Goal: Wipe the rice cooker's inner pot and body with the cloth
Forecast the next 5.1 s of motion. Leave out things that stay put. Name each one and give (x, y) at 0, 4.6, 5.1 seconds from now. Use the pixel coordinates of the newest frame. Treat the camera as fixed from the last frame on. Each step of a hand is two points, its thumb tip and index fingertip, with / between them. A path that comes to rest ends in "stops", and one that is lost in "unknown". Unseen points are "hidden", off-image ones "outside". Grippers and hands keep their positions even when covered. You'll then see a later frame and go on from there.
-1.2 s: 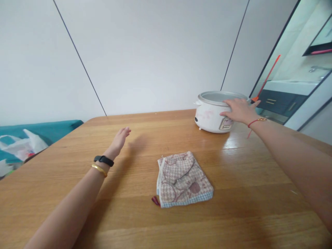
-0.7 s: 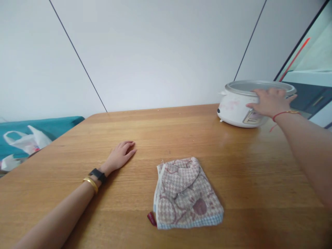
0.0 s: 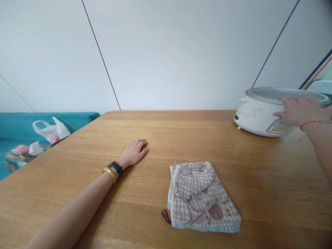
folded checkered cloth: (201, 198) (298, 157) (295, 154)
right hand: (272, 101)/(281, 101) (259, 139)/(265, 140) (212, 142)/(215, 138)

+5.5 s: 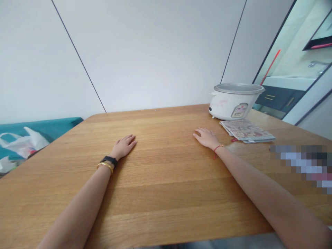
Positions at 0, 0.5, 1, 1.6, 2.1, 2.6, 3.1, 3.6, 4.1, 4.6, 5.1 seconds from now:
left hand: (135, 141)/(135, 137) (135, 141)/(134, 138) (133, 140)/(128, 133) (134, 140)/(128, 133) (134, 141)/(131, 135) (134, 141)/(131, 136) (134, 141)/(131, 138) stops

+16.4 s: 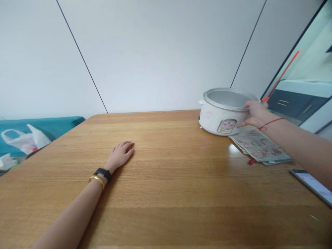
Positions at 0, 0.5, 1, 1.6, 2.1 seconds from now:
white rice cooker: hidden (185, 121) (139, 121) (110, 116) (109, 117)
folded checkered cloth: (259, 147) (259, 147) (259, 147) (259, 147) (205, 146)
left hand: (133, 148)/(134, 144) (137, 145)/(135, 137) (143, 125)/(131, 108) (111, 116)/(101, 110) (146, 135)/(143, 126)

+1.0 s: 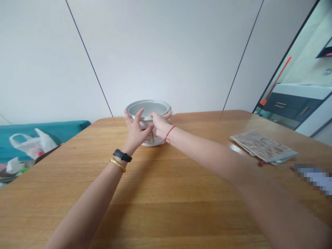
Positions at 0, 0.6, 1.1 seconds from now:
white rice cooker: (149, 122) (121, 119) (121, 120)
folded checkered cloth: (262, 147) (262, 147) (209, 146)
left hand: (152, 126)/(141, 111) (120, 119)/(111, 113) (155, 136)/(151, 128)
right hand: (148, 116)/(162, 109) (181, 135)/(182, 129) (188, 149)/(189, 141)

